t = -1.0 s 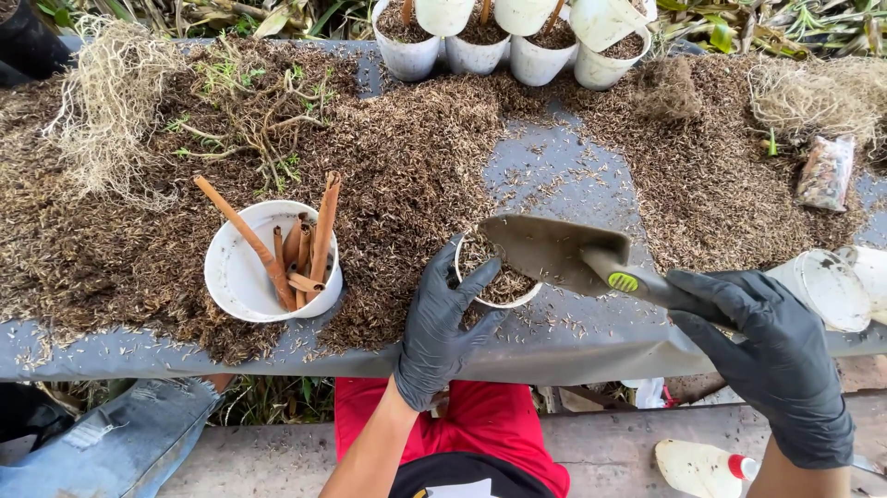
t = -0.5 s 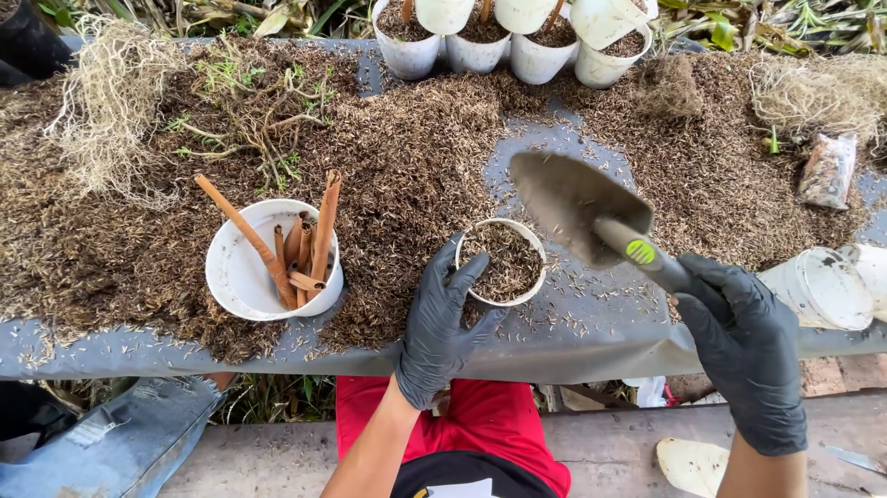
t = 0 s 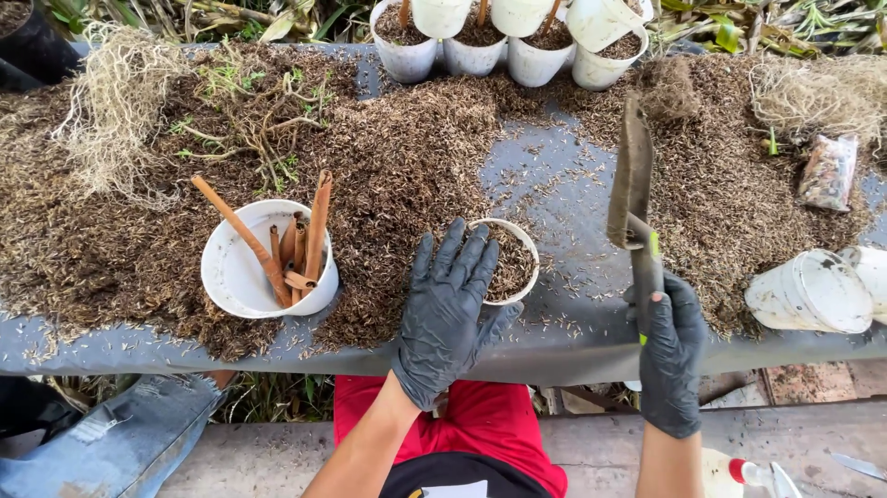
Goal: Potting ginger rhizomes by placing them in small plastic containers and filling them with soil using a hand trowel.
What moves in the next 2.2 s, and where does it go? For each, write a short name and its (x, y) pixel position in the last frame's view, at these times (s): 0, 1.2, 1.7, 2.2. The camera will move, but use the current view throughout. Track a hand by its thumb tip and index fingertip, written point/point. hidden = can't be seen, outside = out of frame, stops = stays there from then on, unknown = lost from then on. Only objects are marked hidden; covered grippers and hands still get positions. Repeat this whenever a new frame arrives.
gray hand trowel with green sticker: (638, 227) (601, 228) (598, 229) (592, 231)
left hand: (509, 305)/(499, 240) (509, 301)/(527, 247) (499, 292)/(533, 253) (507, 297)/(527, 241)
right hand: (656, 298)/(651, 274) (630, 295)/(636, 276) stops

